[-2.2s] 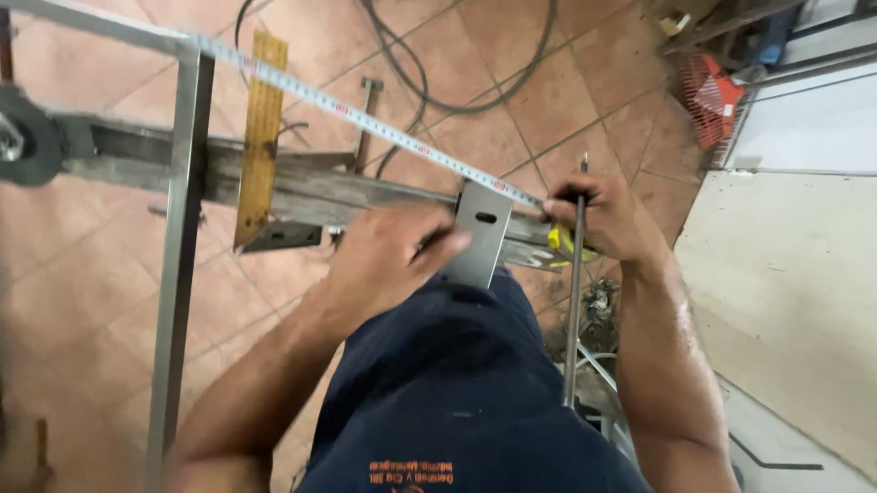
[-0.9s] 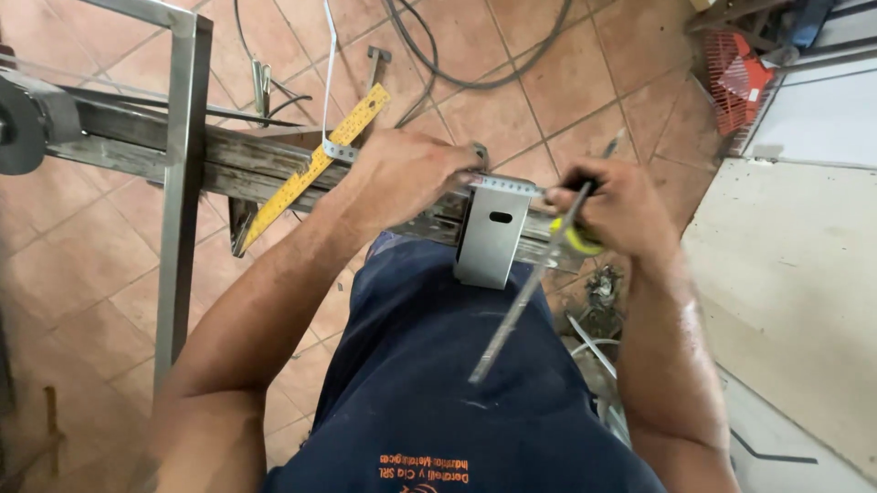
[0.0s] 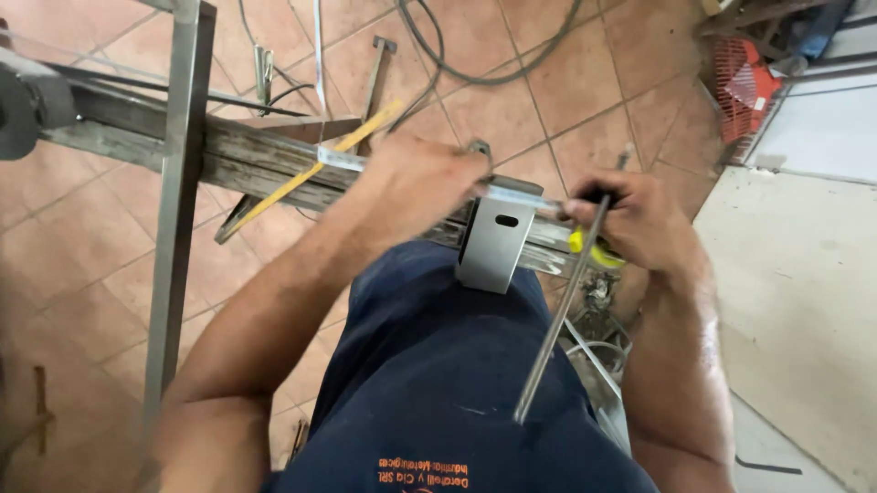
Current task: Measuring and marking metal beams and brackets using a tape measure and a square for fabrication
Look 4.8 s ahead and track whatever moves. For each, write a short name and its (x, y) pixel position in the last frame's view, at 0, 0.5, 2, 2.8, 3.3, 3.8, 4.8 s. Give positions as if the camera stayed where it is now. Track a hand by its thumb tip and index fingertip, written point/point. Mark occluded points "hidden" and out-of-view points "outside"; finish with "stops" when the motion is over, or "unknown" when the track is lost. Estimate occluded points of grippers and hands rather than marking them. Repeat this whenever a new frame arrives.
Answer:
yellow tape measure: (593, 245) (597, 243) (580, 240) (601, 240) (600, 233) (585, 216) (544, 180)
long pointed metal scribing rod: (570, 290) (592, 293) (570, 287) (589, 278) (598, 276) (580, 256) (650, 316)
left hand: (487, 197)/(467, 186) (465, 177)/(464, 179) (486, 180)/(467, 172) (474, 174)/(465, 183) (482, 186)/(465, 181) (474, 184)/(470, 184) (473, 181)/(462, 185)
right hand: (564, 208)/(566, 214) (573, 208)/(579, 216) (551, 205)/(556, 213) (575, 203)/(586, 210) (573, 202)/(578, 209) (563, 193)/(559, 190) (525, 233)/(515, 202)

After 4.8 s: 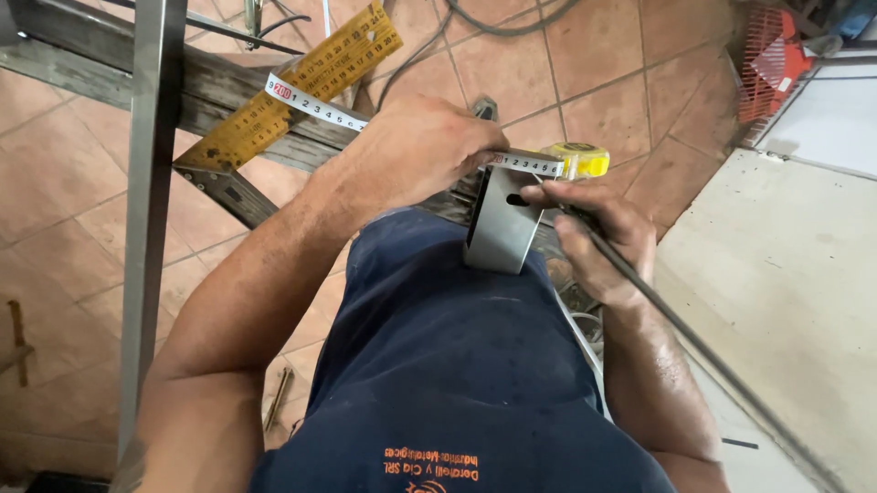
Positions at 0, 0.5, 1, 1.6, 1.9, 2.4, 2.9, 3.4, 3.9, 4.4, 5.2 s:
yellow tape measure: (580, 162) (573, 160) (567, 154) (563, 150) (562, 148) (560, 150) (561, 149) (563, 150) (570, 162) (608, 179) (598, 271)
long pointed metal scribing rod: (685, 329) (618, 329) (682, 268) (680, 292) (678, 290) (676, 296) (675, 295) (679, 304) (728, 227) (742, 248) (634, 382)
left hand: (498, 155)/(485, 158) (495, 160)/(470, 175) (483, 174)/(482, 170) (483, 180)/(461, 176) (485, 179)/(460, 174) (483, 180)/(457, 177) (484, 180)/(457, 174) (486, 182)/(457, 178) (467, 150)/(464, 167) (473, 174)/(463, 164) (451, 238)/(446, 228)
right hand: (553, 222)/(547, 186) (522, 208)/(534, 195) (538, 196)/(532, 195) (522, 187)/(542, 197) (518, 183)/(537, 196) (519, 188)/(542, 198) (516, 183)/(536, 194) (521, 191)/(538, 202) (586, 169)/(573, 139) (573, 206)/(589, 174) (571, 264)/(588, 251)

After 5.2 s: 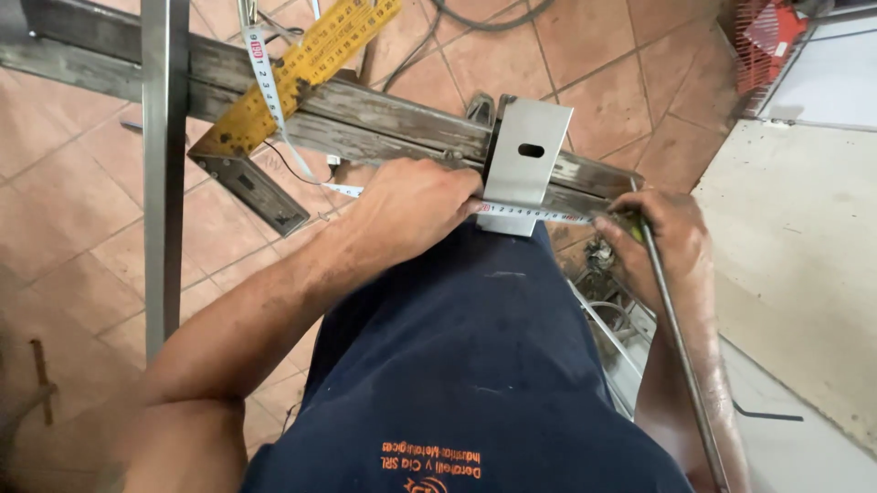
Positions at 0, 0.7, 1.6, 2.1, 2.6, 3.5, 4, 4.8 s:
yellow tape measure: (628, 223) (631, 232) (651, 233) (654, 229) (647, 229) stops
long pointed metal scribing rod: (678, 336) (681, 337) (784, 308) (705, 334) (666, 347) (687, 344) (686, 346) (697, 343)
left hand: (472, 206)/(465, 197) (480, 198)/(457, 199) (501, 196)/(474, 199) (494, 198)/(479, 199) stops
right hand: (597, 223)/(614, 207) (602, 223)/(623, 212) (711, 193)/(700, 154) (547, 249)/(549, 229) (527, 239)/(536, 235) (522, 231)/(533, 234) stops

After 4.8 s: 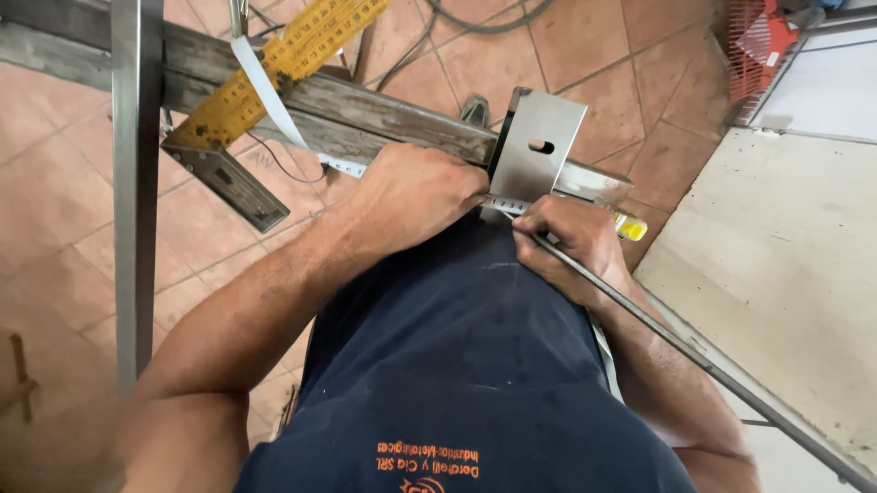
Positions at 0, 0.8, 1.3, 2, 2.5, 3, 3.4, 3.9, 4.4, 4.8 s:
yellow tape measure: (629, 227) (639, 226) (770, 277) outside outside outside outside outside hidden hidden
long pointed metal scribing rod: (682, 348) (743, 338) (737, 372) outside outside outside outside outside outside outside
left hand: (478, 198)/(461, 200) (493, 210)/(461, 206) (515, 151)/(493, 120) outside outside outside outside outside outside (746, 329)/(737, 313)
right hand: (507, 230)/(520, 233) (656, 208)/(653, 203) (754, 232)/(779, 242) outside outside outside outside outside outside (780, 70)/(722, 116)

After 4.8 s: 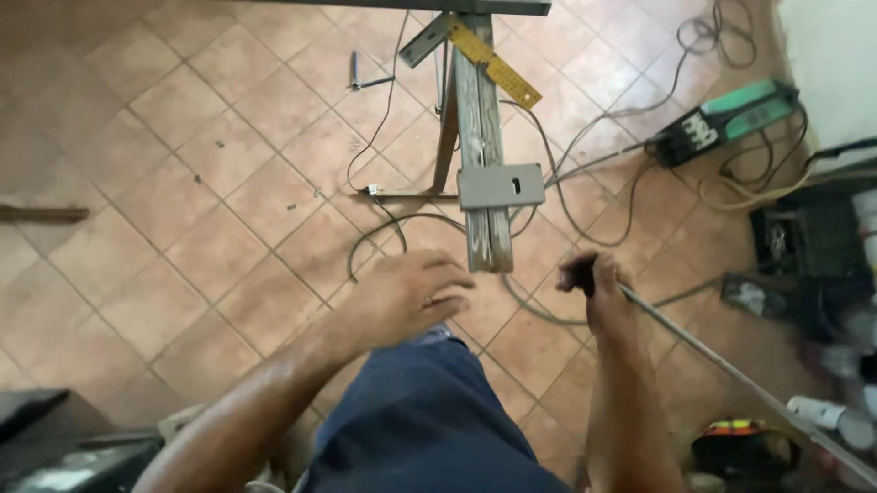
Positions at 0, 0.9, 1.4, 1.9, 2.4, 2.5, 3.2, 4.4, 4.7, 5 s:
long pointed metal scribing rod: (733, 377) (504, 302) (481, 336) (576, 294) (564, 250) (565, 248) (652, 252) (529, 181) (542, 176) (529, 178)
yellow try square with metal handle: (480, 52) (480, 52) (480, 52) (480, 52) (480, 52) (483, 45) (503, 118) (491, 156) (496, 147) (492, 158)
slotted steel bracket: (500, 186) (484, 159) (483, 179) (497, 152) (516, 133) stops
left hand: (465, 303)/(475, 285) (458, 150)/(462, 148) (495, 148)/(499, 148) (456, 204)/(505, 131) (504, 72)/(521, 53) (498, 90)/(527, 65) (497, 168)/(525, 165) (487, 205)/(506, 138) (489, 208)/(504, 136) (469, 219)/(503, 138)
right hand: (598, 250)/(561, 261) (537, 190)/(515, 187) (547, 268)/(532, 259) (563, 193)/(539, 194) (550, 173)/(531, 189) (552, 172)/(533, 189) (589, 182)/(566, 189) (486, 239)/(488, 237) (505, 228)/(499, 230) (491, 231)/(494, 231)

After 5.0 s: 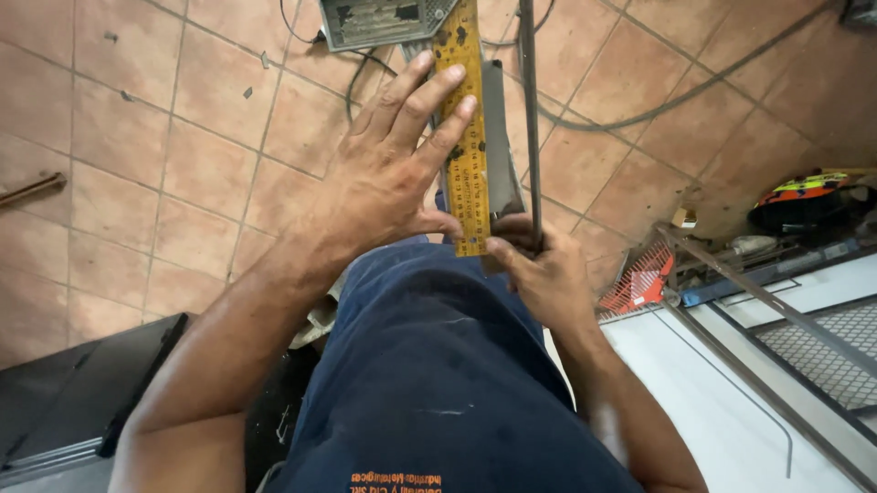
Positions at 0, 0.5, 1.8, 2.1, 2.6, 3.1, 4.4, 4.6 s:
long pointed metal scribing rod: (532, 123) (508, 125) (516, 128) stops

